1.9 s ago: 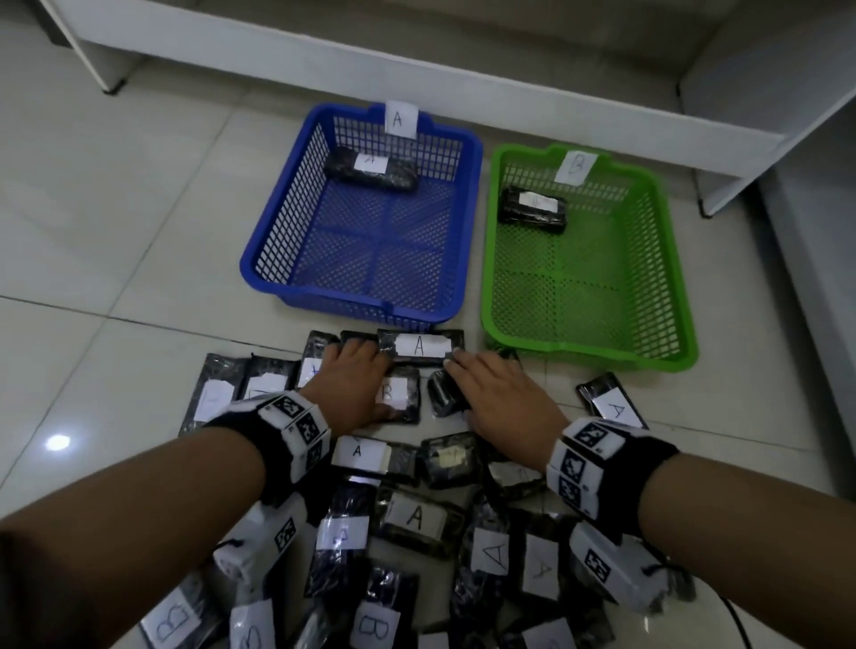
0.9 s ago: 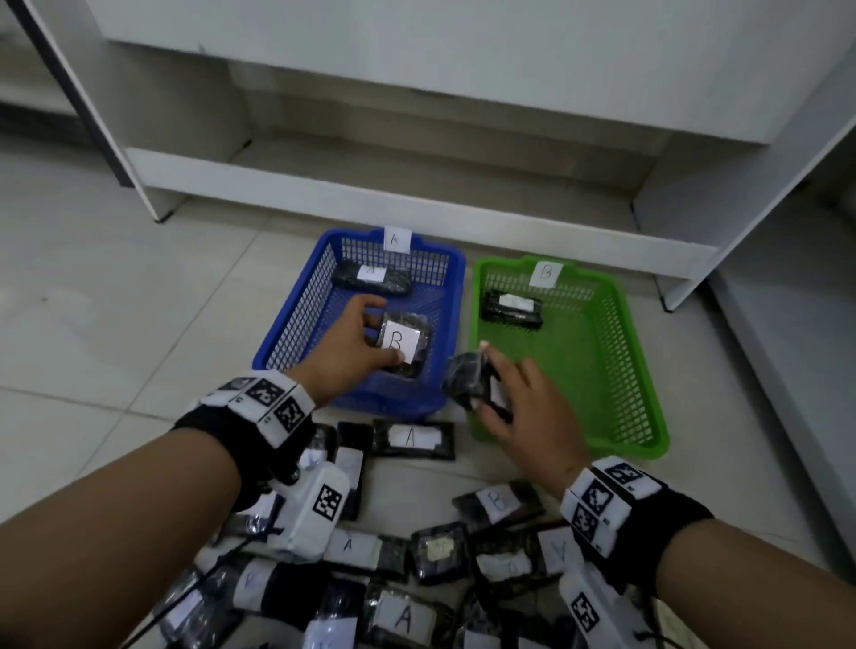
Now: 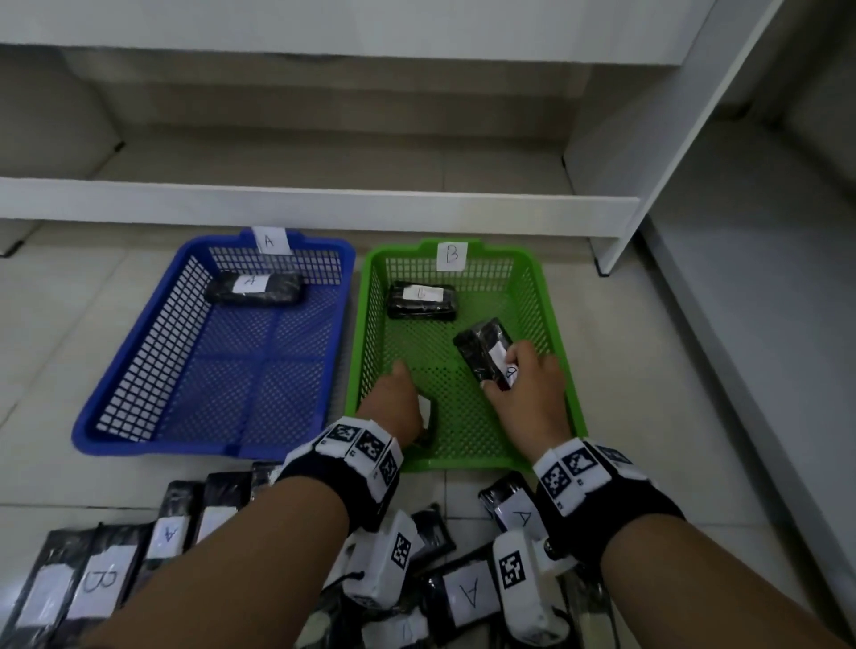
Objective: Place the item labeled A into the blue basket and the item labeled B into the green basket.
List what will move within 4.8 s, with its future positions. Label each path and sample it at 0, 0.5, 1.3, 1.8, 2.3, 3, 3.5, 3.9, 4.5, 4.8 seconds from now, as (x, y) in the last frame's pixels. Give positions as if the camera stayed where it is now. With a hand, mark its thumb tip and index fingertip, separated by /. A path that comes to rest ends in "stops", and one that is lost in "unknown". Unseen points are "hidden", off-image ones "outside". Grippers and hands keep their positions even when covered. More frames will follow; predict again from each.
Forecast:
small black packet labeled B: (423, 416) (417, 422) (401, 427) stops
thick black packet with narrow B label: (491, 356) (492, 373) (496, 382) stops
small black packet with yellowish label: hidden hidden (327, 602) (265, 534) (245, 404) (283, 414) (295, 424) (282, 424) (269, 432) (269, 432)
slim black packet labeled B: (428, 533) (428, 533) (410, 527) (416, 529) (368, 448) (403, 368) (393, 367) stops
flat black packet labeled A: (276, 493) (276, 493) (276, 493) (276, 493) (276, 493) (276, 493) (276, 493) (276, 493) (305, 493) (333, 542)
left hand: (415, 418)/(402, 380) (415, 416)/(415, 350) outside/(325, 572) (267, 589)/(255, 511) (241, 444)/(231, 397) (279, 435)/(264, 409) (288, 448)/(282, 380) (261, 411)/(264, 372) (292, 565)/(304, 483) (291, 555)/(327, 504)
right hand: (486, 383)/(506, 367) (483, 398)/(497, 385) (417, 563)/(390, 517) (426, 551)/(411, 511) (356, 495)/(347, 440) (386, 383)/(405, 361) (387, 379)/(402, 384) (413, 405)/(421, 356) (410, 607)/(393, 555) (419, 648)/(380, 566)

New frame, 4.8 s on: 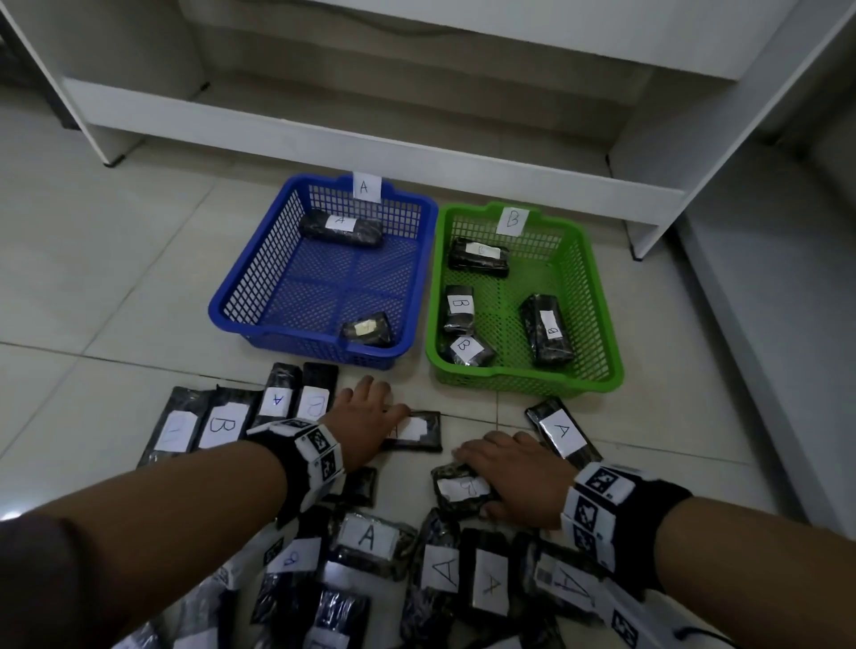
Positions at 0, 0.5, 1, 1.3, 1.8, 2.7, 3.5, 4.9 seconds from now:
flat black packet labeled A: (405, 430) (402, 411) (344, 279) (317, 300) (329, 324) stops
black packet with torn white label: (463, 488) (453, 450) (477, 310) (508, 317) (497, 323) (502, 331) stops
narrow black packet with blue A label: (277, 397) (277, 397) (277, 397) (277, 397) (277, 397) (277, 397) (284, 400) (284, 279)
long black packet with white and cream A label: (348, 486) (348, 486) (348, 486) (348, 486) (348, 486) (348, 486) (331, 480) (395, 285)
left hand: (374, 432)/(403, 400) (381, 449)/(393, 397) (332, 318)/(325, 285) (310, 319)/(304, 291) (312, 343)/(318, 323) (292, 380)/(283, 345) (299, 414)/(265, 372) (283, 290)/(282, 269)
right hand: (482, 502)/(451, 444) (460, 461)/(448, 428) (472, 328)/(485, 309) (498, 332)/(519, 312) (491, 332)/(516, 321) (425, 378)/(427, 356) (357, 488)/(354, 460) (395, 295)/(392, 284)

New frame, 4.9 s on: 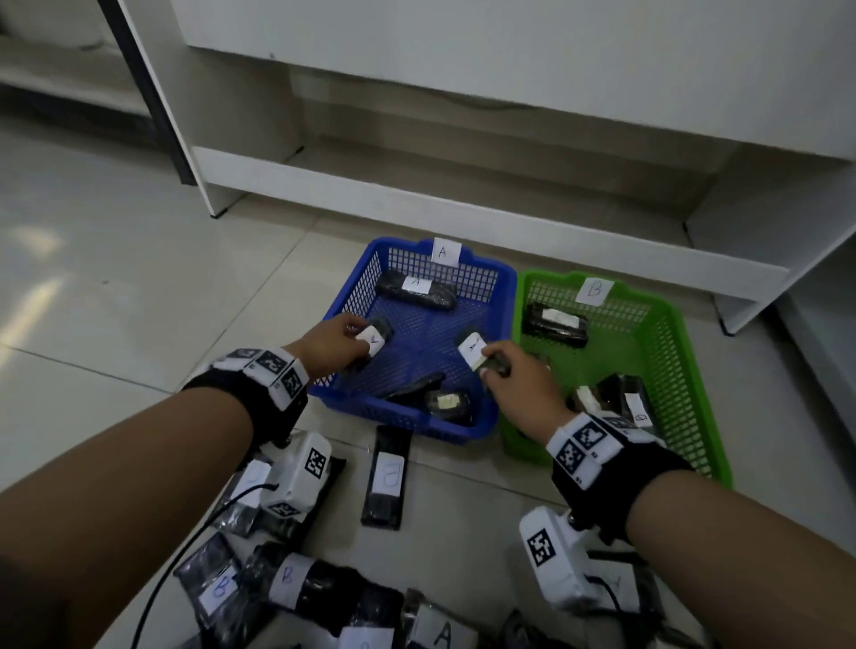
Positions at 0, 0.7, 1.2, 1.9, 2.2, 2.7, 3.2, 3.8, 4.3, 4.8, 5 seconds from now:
narrow black packet with blue A label: (370, 340) (372, 370) (385, 378) (375, 373) stops
long black packet with white and cream A label: (479, 353) (461, 353) (466, 359) stops
wide flat black packet labeled B: hidden hidden hidden (303, 492) (312, 494) (423, 460) (552, 354) (566, 366) stops
long flat black packet labeled B: (388, 475) (388, 475) (388, 475) (389, 480) (405, 498) (497, 484) (652, 429) (615, 453) (605, 455) (613, 457) (613, 457)
left hand: (370, 351)/(369, 329) (351, 365)/(352, 353) (370, 378)/(370, 357) (302, 484)/(322, 423) (315, 520)/(342, 447) (426, 456)/(438, 426) (537, 343)/(549, 316) (563, 373)/(551, 343) (578, 379)/(567, 354) (656, 559)/(653, 533) (613, 612)/(608, 545)
right hand: (483, 365)/(479, 354) (459, 366)/(471, 351) (458, 381)/(468, 382) (383, 544)/(368, 503) (438, 540)/(389, 492) (524, 518)/(492, 455) (689, 462)/(682, 419) (657, 458)/(628, 432) (629, 446)/(649, 482) (726, 544)/(736, 531) (670, 565)/(679, 519)

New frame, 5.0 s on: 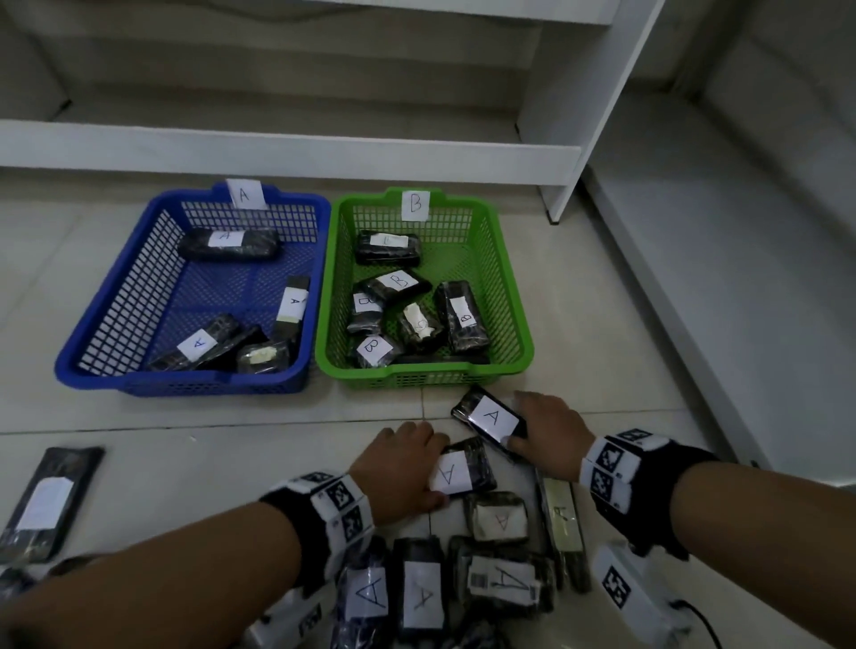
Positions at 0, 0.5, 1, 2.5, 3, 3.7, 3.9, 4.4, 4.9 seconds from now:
wide black packet labeled A: (455, 471) (403, 418) (137, 285) (202, 343) stops
glossy black packet labeled A: (492, 420) (461, 423) (310, 434) (227, 320) (249, 302) stops
flat black packet with faint label: (48, 503) (48, 503) (48, 503) (48, 503) (32, 524) (107, 374) (218, 293) (401, 258) (429, 262)
rounded black packet with blue B label: (130, 581) (130, 581) (130, 581) (130, 581) (129, 579) (263, 355) (406, 273) (485, 283) (484, 283)
left hand: (449, 494)/(446, 438) (394, 443)/(392, 390) (136, 319)/(104, 270) (41, 332)/(38, 320) (55, 500)/(81, 449) (89, 351)/(106, 328) (192, 279)/(177, 265) (384, 271)/(372, 266) (432, 263)/(430, 249)
right hand: (501, 438)/(511, 396) (470, 449)/(458, 402) (304, 455)/(289, 417) (153, 337)/(152, 318) (121, 634)/(126, 524) (276, 400)/(278, 326) (413, 315)/(432, 265) (487, 316)/(510, 288) (477, 310)/(504, 291)

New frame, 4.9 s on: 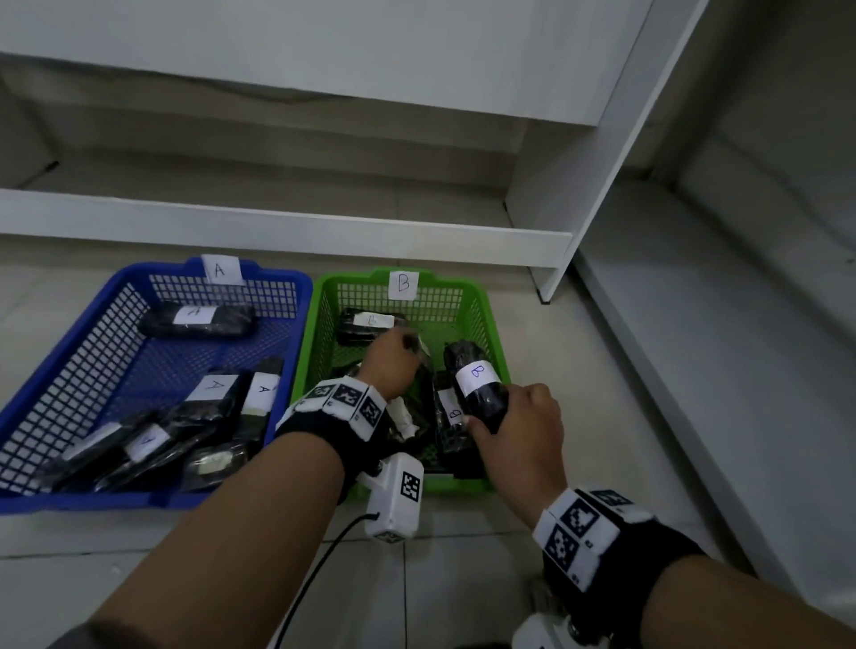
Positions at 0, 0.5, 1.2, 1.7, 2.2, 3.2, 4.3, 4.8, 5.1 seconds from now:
flat black packet with faint label: (416, 348) (433, 350) stops
rounded black packet with blue B label: (476, 380) (463, 394) (395, 347) (410, 349) stops
long crinkled black packet labeled A: outside outside outside outside outside (96, 441) (129, 383) (140, 380) (128, 382)
small packet with beige label and red A: outside outside outside outside outside (263, 397) (175, 363) (178, 383) (177, 378)
left hand: (419, 352)/(418, 334) (412, 360)/(405, 317) (335, 461)/(347, 422) (380, 558)/(390, 504) outside (42, 446)/(85, 434) (99, 393)/(74, 380) (95, 405)/(110, 372) outside
right hand: (468, 413)/(498, 389) (462, 420)/(478, 398) (383, 384)/(416, 350) (464, 549)/(465, 485) outside/(484, 610) (288, 389)/(285, 377) (135, 385)/(163, 362) (133, 408)/(180, 368) outside/(21, 434)

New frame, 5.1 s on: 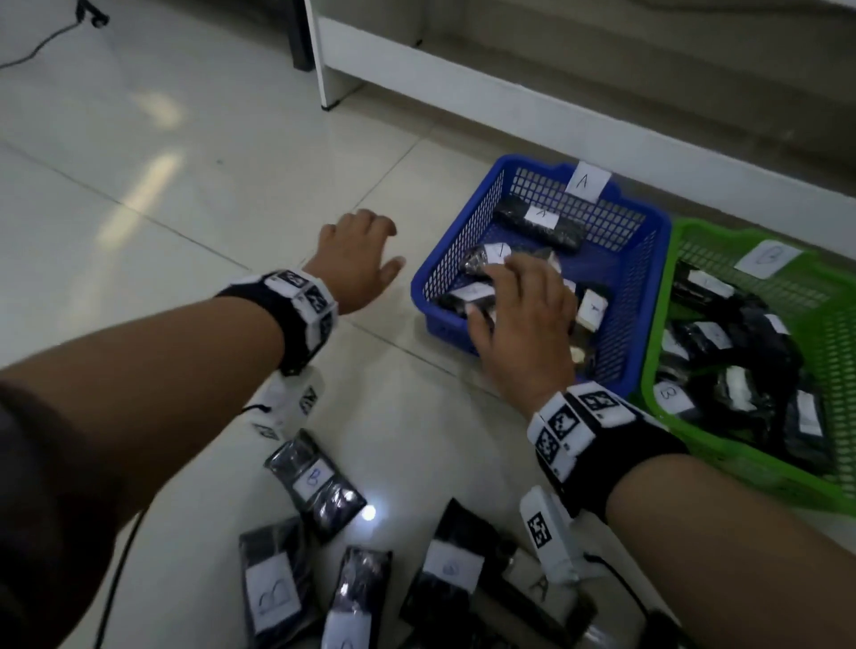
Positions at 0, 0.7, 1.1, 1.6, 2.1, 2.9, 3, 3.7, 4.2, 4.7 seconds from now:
shiny black packet with small blue B label: (316, 483) (326, 508) (327, 497) (468, 326) (752, 311) (696, 351) (694, 353) (697, 398) stops
black packet with white band and blue B: (452, 565) (449, 567) (443, 544) (610, 355) outside (781, 422) (779, 420) (790, 426) stops
black packet with barcode label marked A: outside outside outside outside outside outside outside outside outside (762, 474)
left hand: (403, 259)/(392, 231) (314, 498)/(349, 466) (297, 483)/(328, 457) (454, 325)/(468, 303) (718, 322)/(708, 304) (688, 386)/(685, 372) (673, 382)/(671, 372) outside/(812, 628) outside (738, 509)/(732, 436)
right hand: (473, 307)/(488, 274) (466, 598)/(431, 492) (468, 563)/(450, 511) (620, 386)/(636, 336) outside (822, 442)/(821, 437) (820, 450)/(807, 437) outside outside outside

